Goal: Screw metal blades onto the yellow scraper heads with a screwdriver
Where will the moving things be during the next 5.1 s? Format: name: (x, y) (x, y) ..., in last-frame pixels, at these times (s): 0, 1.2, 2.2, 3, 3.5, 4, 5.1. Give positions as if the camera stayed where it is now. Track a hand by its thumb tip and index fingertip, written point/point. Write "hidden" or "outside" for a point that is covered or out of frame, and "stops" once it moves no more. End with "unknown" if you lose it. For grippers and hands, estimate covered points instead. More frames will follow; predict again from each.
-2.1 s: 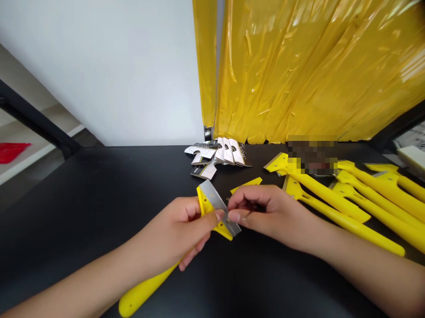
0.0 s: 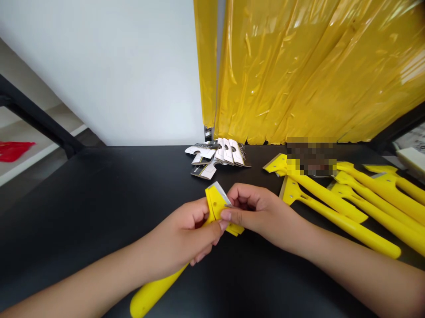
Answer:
yellow scraper handle: (183, 263) (185, 228) (179, 229) (187, 237) (187, 234) (185, 233) (177, 222)
metal scraper blade: (226, 200) (219, 178) (207, 178) (210, 181) (209, 179) (207, 179) (191, 168)
small screwdriver: hidden hidden hidden (257, 187) (255, 192) (252, 200) (260, 173)
left hand: (230, 218)/(219, 230) (217, 195)/(219, 205) (209, 186)/(204, 214) (212, 190)/(211, 220) (214, 190)/(208, 220) (217, 194)/(204, 225) (201, 180)/(193, 205)
right hand: (217, 221)/(229, 215) (236, 196)/(238, 207) (237, 192)/(232, 190) (236, 188)/(240, 196) (238, 192)/(248, 205) (240, 191)/(251, 210) (251, 175)/(253, 168)

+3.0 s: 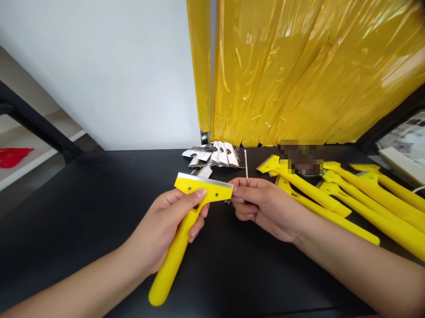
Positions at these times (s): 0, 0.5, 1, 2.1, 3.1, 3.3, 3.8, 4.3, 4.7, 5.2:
yellow scraper handle: (184, 231) (184, 229) (182, 228) (175, 218) (175, 218) (177, 226) (184, 236) stops
metal scraper blade: (205, 180) (204, 178) (203, 178) (188, 169) (189, 170) (195, 176) (214, 191) stops
small screwdriver: (248, 185) (246, 190) (244, 197) (253, 173) (245, 174) (250, 171) (252, 178) (250, 177) (250, 177) (252, 180)
small metal screw: hidden hidden hidden (227, 200) (228, 196) (227, 195) (217, 200) stops
left hand: (207, 188)/(206, 216) (209, 189)/(203, 216) (211, 192)/(200, 220) (197, 180)/(190, 203) (198, 179)/(191, 202) (199, 187)/(197, 206) (214, 202)/(208, 218) stops
right hand: (228, 186)/(233, 194) (230, 190)/(240, 202) (232, 189)/(242, 206) (244, 175)/(246, 168) (241, 167)/(246, 173) (248, 165)/(249, 169) (252, 172)/(252, 171) (251, 173)/(250, 174) (252, 172)/(251, 172) (252, 179)/(251, 177)

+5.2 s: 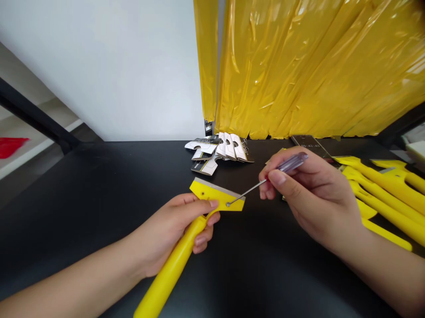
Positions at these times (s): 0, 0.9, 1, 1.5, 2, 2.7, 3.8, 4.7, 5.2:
small screwdriver: (270, 178) (272, 181) (273, 182) (272, 183) (273, 180) (270, 182) (271, 184) (270, 187) (271, 189)
right hand: (270, 176)/(269, 174) (269, 185)/(269, 178) (270, 186)/(271, 181) (272, 188)/(273, 181) (273, 182)/(275, 177) (268, 189)/(268, 179) (271, 187)/(270, 180) (267, 194)/(269, 188) (268, 195)/(268, 187)

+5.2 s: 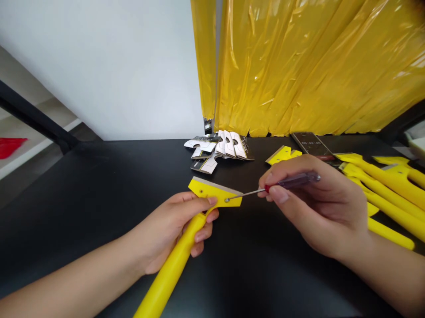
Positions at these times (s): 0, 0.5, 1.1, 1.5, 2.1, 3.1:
yellow scraper handle: (186, 239) (186, 240) (178, 228) (176, 227) stops
metal scraper blade: (218, 185) (212, 181) (200, 170) stops
small screwdriver: (271, 187) (262, 201) (252, 187) (251, 187) (251, 189) (248, 191)
small metal screw: (226, 200) (223, 197) (212, 184) (209, 183) stops
left hand: (221, 196)/(213, 217) (223, 197)/(212, 218) (212, 187)/(196, 213) (208, 186)/(195, 211) (207, 185)/(195, 212) (204, 183)/(194, 209)
right hand: (268, 194)/(268, 186) (260, 209)/(262, 208) (259, 201)/(261, 197) (257, 193)/(260, 190) (252, 196)/(259, 196) (248, 197)/(253, 196)

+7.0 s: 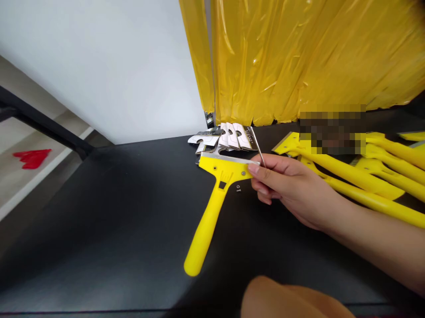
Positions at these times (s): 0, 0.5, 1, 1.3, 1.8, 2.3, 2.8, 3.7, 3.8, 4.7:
yellow scraper handle: (213, 208) (213, 207) (215, 208) (215, 207) (192, 188) (189, 187) (190, 185) (206, 220) (206, 221) (191, 190)
metal scraper blade: (229, 158) (229, 157) (229, 156) (229, 155) (205, 145) (200, 141) (210, 145) (248, 181) (249, 183) (204, 145)
small screwdriver: (263, 163) (264, 162) (265, 160) (264, 159) (249, 187) (250, 183) (254, 162) (253, 168) (253, 169) (273, 144)
small metal screw: (243, 173) (243, 172) (245, 171) (244, 168) (217, 156) (212, 152) (219, 158) (252, 200) (253, 201) (215, 155)
right hand: (244, 169)/(256, 182) (244, 170)/(254, 182) (245, 166)/(256, 180) (245, 161)/(251, 179) (249, 186)/(232, 184) (249, 182)/(241, 181) (250, 172)/(253, 175) (241, 173)/(234, 183) (242, 175)/(233, 184) (261, 145)/(267, 145)

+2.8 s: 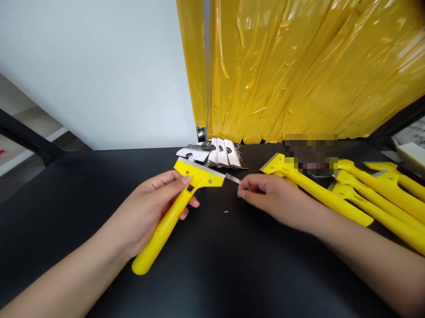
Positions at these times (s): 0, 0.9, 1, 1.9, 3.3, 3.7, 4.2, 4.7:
yellow scraper handle: (176, 210) (191, 255) (191, 256) (177, 216) (191, 245) (192, 256) (191, 250) (185, 246)
metal scraper blade: (201, 166) (238, 209) (239, 211) (195, 165) (224, 195) (226, 202) (220, 197) (214, 188)
small screwdriver: (245, 185) (244, 195) (244, 196) (264, 172) (265, 186) (260, 191) (252, 196) (247, 200)
small metal screw: (210, 181) (242, 231) (243, 232) (206, 177) (230, 212) (232, 220) (226, 213) (220, 203)
small metal screw: (226, 212) (226, 212) (226, 212) (226, 212) (220, 205) (217, 206) (212, 200) (207, 194)
left hand: (195, 178)/(196, 184) (227, 216)/(227, 196) (228, 217)/(228, 197) (191, 179)/(185, 184) (217, 204)/(217, 210) (223, 211)/(217, 219) (218, 205)/(212, 212) (212, 198)/(205, 204)
right hand: (240, 195)/(244, 199) (232, 201)/(224, 210) (233, 203)/(223, 210) (253, 172)/(258, 171) (266, 173)/(270, 183) (259, 181)/(264, 190) (251, 204)/(256, 198) (249, 205)/(258, 209)

